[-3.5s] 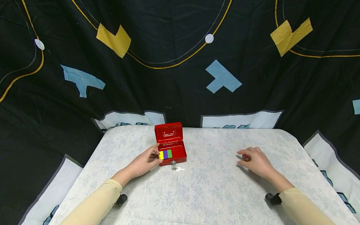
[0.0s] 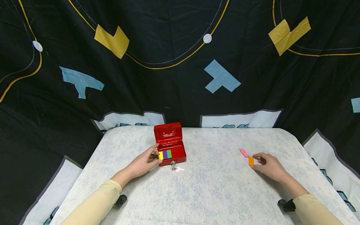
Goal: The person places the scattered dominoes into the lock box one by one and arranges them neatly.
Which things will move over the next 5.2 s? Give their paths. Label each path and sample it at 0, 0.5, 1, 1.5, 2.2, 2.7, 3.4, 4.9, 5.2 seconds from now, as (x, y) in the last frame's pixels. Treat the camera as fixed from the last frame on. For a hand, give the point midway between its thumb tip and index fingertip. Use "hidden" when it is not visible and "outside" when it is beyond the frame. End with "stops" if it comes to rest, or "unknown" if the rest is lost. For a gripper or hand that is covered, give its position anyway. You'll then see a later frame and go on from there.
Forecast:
orange domino: (251, 161) (251, 163) (251, 163) (251, 163) (251, 163) (250, 159) (237, 155) (208, 152) (203, 151)
right hand: (246, 161) (246, 162) (246, 162) (246, 163) (246, 163) (245, 159) (232, 155) (205, 152) (200, 151)

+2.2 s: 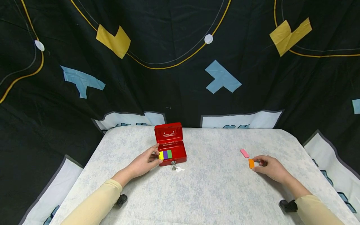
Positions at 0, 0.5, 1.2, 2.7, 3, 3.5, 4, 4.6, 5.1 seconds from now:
orange domino: (251, 164) (250, 160) (237, 155) (208, 152) (203, 151) (196, 150) (192, 150) (185, 149) (181, 149)
right hand: (246, 164) (245, 159) (233, 156) (205, 152) (201, 151) (194, 150) (189, 150) (183, 149) (178, 148)

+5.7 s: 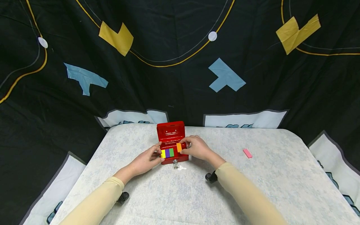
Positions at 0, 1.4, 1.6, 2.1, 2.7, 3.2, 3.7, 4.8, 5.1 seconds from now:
right hand: (176, 147) (173, 149) (173, 150) (174, 150) (174, 151) (173, 152) (173, 151) (209, 145) (230, 148)

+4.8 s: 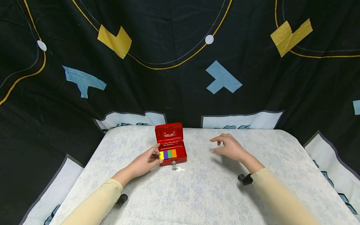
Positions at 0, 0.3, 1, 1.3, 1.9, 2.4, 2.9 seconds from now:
pink domino: (245, 154) (245, 154) (245, 154) (244, 154) (232, 153) (206, 147) (186, 146)
right hand: (207, 146) (228, 149) (241, 153) (240, 154) (229, 152) (204, 147) (184, 146)

